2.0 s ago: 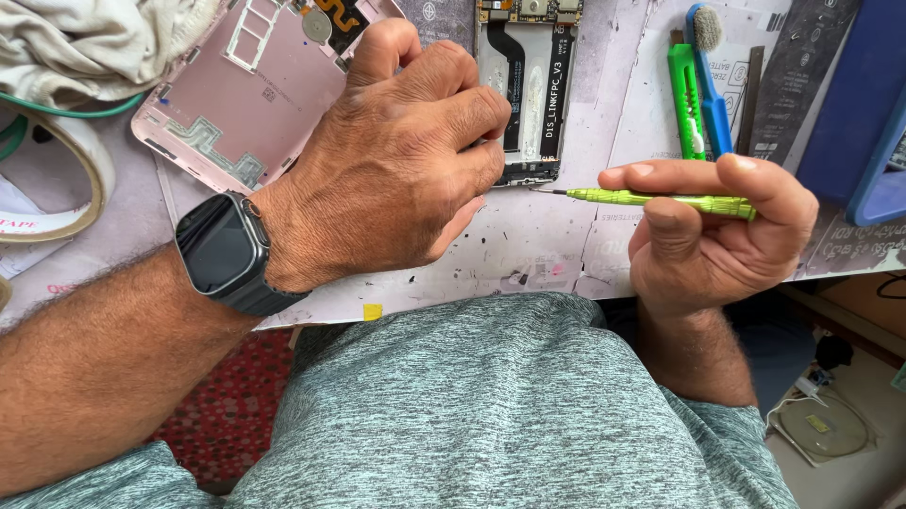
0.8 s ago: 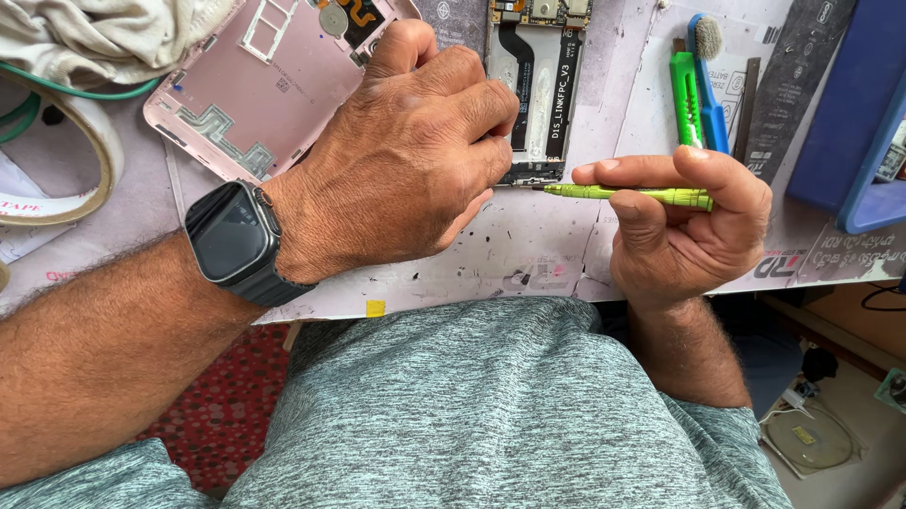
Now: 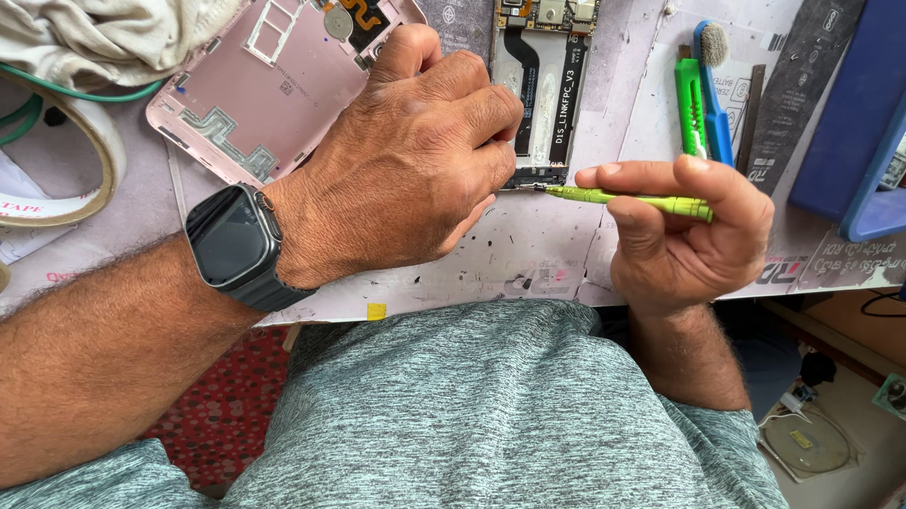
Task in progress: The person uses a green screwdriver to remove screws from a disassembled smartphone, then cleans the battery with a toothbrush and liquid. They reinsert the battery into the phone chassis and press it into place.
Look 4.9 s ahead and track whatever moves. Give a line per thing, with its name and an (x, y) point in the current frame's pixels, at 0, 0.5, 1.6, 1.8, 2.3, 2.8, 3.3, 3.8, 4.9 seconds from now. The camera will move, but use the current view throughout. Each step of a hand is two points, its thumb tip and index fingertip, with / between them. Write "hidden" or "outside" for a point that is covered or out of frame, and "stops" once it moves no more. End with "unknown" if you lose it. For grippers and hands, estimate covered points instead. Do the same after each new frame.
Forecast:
green precision screwdriver: (623, 199) (596, 221) (589, 213) (590, 211) (590, 214) (596, 214) (610, 194) (609, 193) (611, 186)
right hand: (628, 213)/(691, 159) (564, 225)/(629, 182) (576, 230)/(613, 184) (581, 234)/(624, 185) (588, 237)/(621, 186) (591, 242)/(635, 179) (615, 204)/(672, 144) (611, 212)/(667, 146) (604, 203)/(671, 126)

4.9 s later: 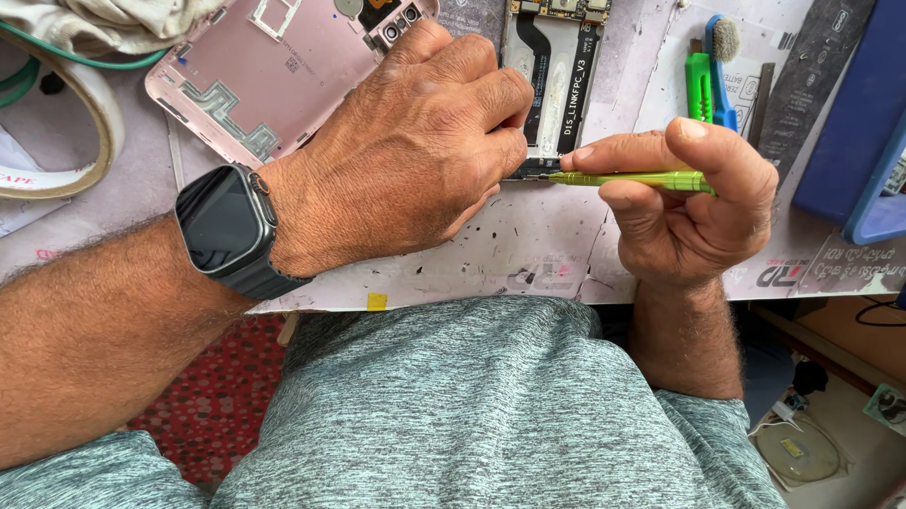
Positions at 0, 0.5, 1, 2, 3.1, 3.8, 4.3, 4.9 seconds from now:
green precision screwdriver: (626, 180) (628, 177) (631, 172) (619, 193) (618, 193) (607, 191) (613, 185) (621, 178)
right hand: (617, 197)/(688, 121) (614, 192)/(686, 117) (622, 175)/(698, 105) (615, 211)/(669, 144) (603, 198)/(646, 132) (592, 213)/(649, 151) (605, 197)/(663, 133) (610, 182)/(673, 122)

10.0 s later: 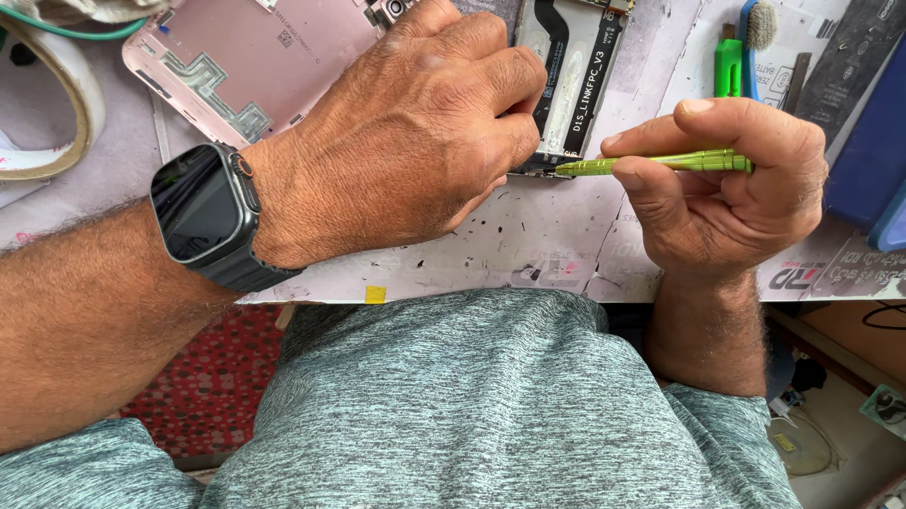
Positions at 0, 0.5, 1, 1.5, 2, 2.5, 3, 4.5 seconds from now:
green precision screwdriver: (648, 164) (644, 165) (644, 167) (641, 159) (639, 159) (637, 159) (637, 160) (604, 195)
left hand: (513, 160)/(505, 145) (507, 159)/(499, 149) (508, 157)/(494, 153) (515, 154)/(495, 150) (511, 153)/(491, 149) (505, 154)/(498, 147) (505, 159)/(497, 149) (498, 173)/(503, 142)
right hand: (630, 169)/(702, 111) (621, 170)/(697, 111) (614, 173)/(694, 116) (614, 167)/(695, 104) (614, 167)/(698, 106) (612, 165)/(694, 109) (617, 173)/(688, 114) (601, 195)/(655, 166)

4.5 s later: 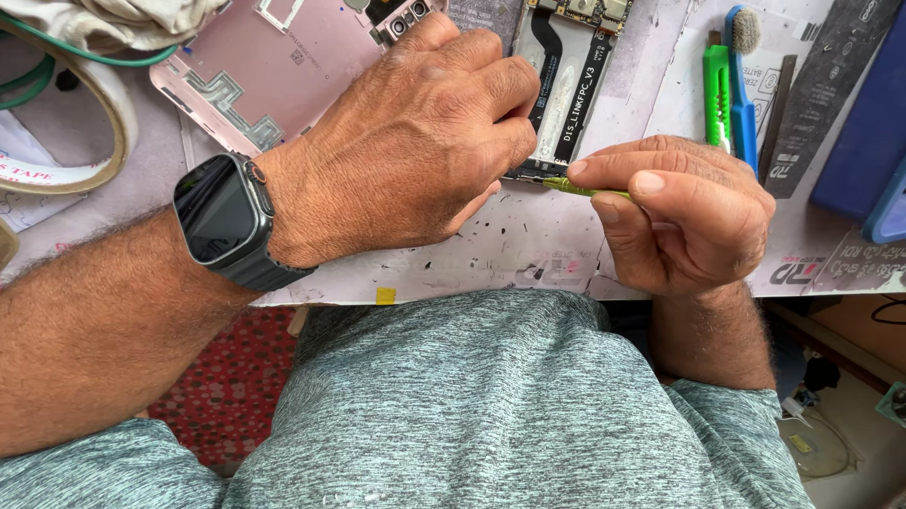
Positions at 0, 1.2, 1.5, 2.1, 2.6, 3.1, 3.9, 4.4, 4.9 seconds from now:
green precision screwdriver: (602, 192) (662, 159) (662, 173) (665, 170) stops
opened smartphone chassis: (563, 73) (570, 63) (564, 68) (564, 68) (556, 73) (549, 55) (549, 55) (558, 37) (657, 12)
left hand: (502, 175)/(507, 146) (510, 190)/(521, 153) (511, 202)/(531, 154) (499, 268)/(522, 230) (485, 221)/(489, 220) (483, 223)/(483, 213) (282, 158)/(195, 68) (291, 127)/(253, 137) (297, 157)/(251, 170)
right hand: (600, 193)/(648, 164) (712, 242)/(749, 204) (705, 233)/(717, 244) (648, 140)/(657, 110) (640, 9)/outside (648, 128)/(668, 86) (557, 157)/(568, 82) (513, 198)/(498, 138) outside

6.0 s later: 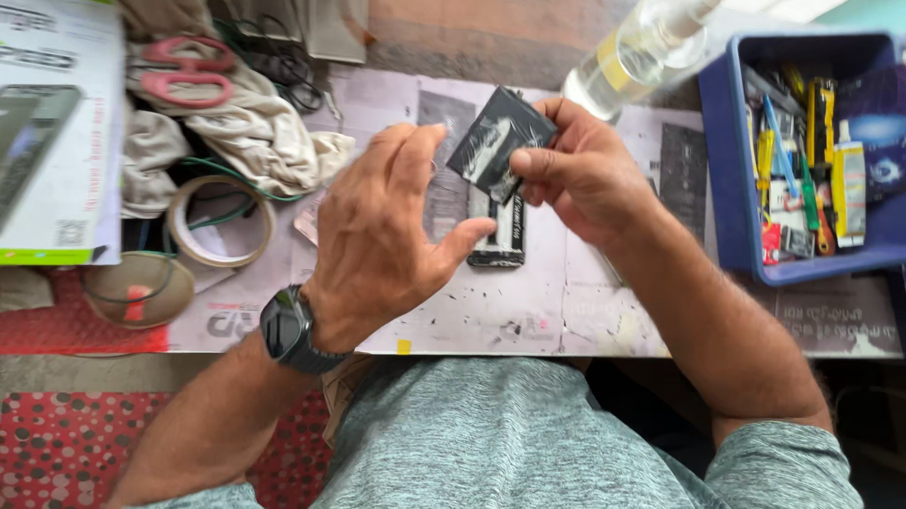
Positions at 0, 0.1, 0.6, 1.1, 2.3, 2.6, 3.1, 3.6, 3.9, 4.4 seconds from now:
black phone battery: (501, 144) (515, 162) (556, 217) (534, 214) (533, 210) (539, 215) (570, 88) outside outside outside
blue toothbrush: (571, 179) (571, 179) (571, 179) (571, 179) (652, 185) (674, 174) (771, 138) (823, 104) (823, 98) (813, 106)
left hand: (488, 225)/(435, 128) (518, 220)/(472, 134) (518, 217)/(521, 205) (513, 208)/(512, 183) (545, 202)/(574, 163) (550, 209)/(581, 166) (617, 124)/(622, 55) outside outside outside
right hand: (522, 152)/(522, 119) (536, 174)/(533, 143) (577, 220)/(576, 178) (563, 207)/(572, 173) (636, 201)/(644, 192) (651, 190)/(665, 185) (715, 146)/(735, 104) (740, 113)/(779, 44) (744, 109)/(777, 43) (738, 114)/(766, 41)

